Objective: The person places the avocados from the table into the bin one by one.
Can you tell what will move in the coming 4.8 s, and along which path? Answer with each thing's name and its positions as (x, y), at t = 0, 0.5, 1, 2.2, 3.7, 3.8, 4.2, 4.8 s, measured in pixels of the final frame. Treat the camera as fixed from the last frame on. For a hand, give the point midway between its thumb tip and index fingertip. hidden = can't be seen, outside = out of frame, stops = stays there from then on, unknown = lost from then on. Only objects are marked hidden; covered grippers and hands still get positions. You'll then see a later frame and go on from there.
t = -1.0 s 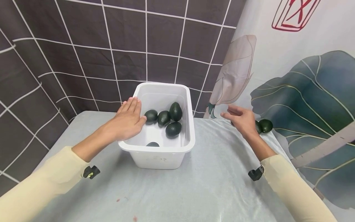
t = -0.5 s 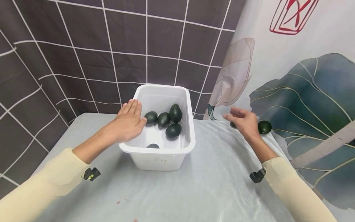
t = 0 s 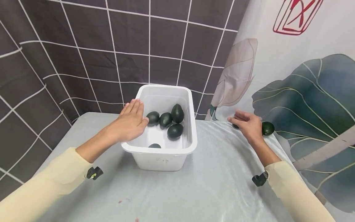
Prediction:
right hand: (235, 114) (239, 117) (243, 119) (259, 122) (261, 129) stops

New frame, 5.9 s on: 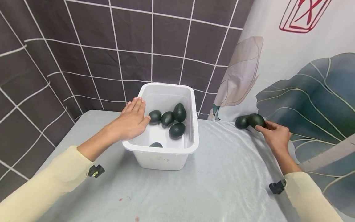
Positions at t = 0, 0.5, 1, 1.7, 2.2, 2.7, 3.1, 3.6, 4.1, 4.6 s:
dark green avocado: (256, 121) (251, 117) (247, 112) (240, 103) (235, 99) (229, 95) (223, 92) (213, 86) (205, 86) (196, 85)
right hand: (265, 123) (260, 119) (256, 112) (249, 104) (244, 100) (237, 95) (230, 92) (221, 87) (213, 86) (203, 86)

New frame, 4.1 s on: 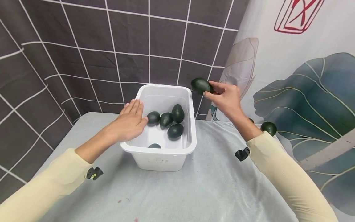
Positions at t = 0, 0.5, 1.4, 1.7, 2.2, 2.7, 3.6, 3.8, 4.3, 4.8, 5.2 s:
dark green avocado: (201, 86) (192, 86) (176, 86) (175, 88) (150, 130) stops
right hand: (210, 87) (200, 87) (184, 86) (183, 87) (183, 89) (186, 92) (192, 96) (194, 97) (199, 99) (203, 102) (206, 104)

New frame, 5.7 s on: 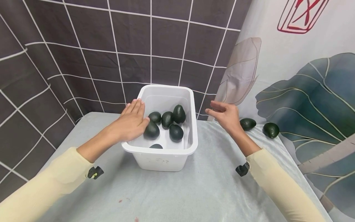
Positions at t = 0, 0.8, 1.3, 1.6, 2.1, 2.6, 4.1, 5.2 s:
right hand: (211, 106) (217, 108) (220, 109) (222, 109) (223, 110) (226, 110) (262, 115) (279, 130)

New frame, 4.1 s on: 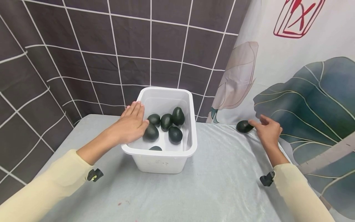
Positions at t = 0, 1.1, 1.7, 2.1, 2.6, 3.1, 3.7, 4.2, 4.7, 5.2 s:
dark green avocado: hidden (269, 132) (269, 132) (269, 129) (268, 124) (264, 119) (252, 115) (245, 113) (238, 111) (232, 108)
right hand: (260, 117) (277, 131) (278, 131) (278, 129) (275, 123) (270, 118) (259, 114) (251, 112) (244, 110) (238, 108)

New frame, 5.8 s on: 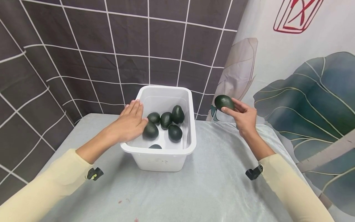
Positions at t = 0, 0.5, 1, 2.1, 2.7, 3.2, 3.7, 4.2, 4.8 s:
dark green avocado: (224, 104) (220, 100) (213, 97) (196, 96) (184, 96) (178, 96) (161, 129) stops
right hand: (230, 103) (226, 100) (218, 97) (201, 95) (189, 95) (183, 96) (185, 96) (190, 96) (196, 99)

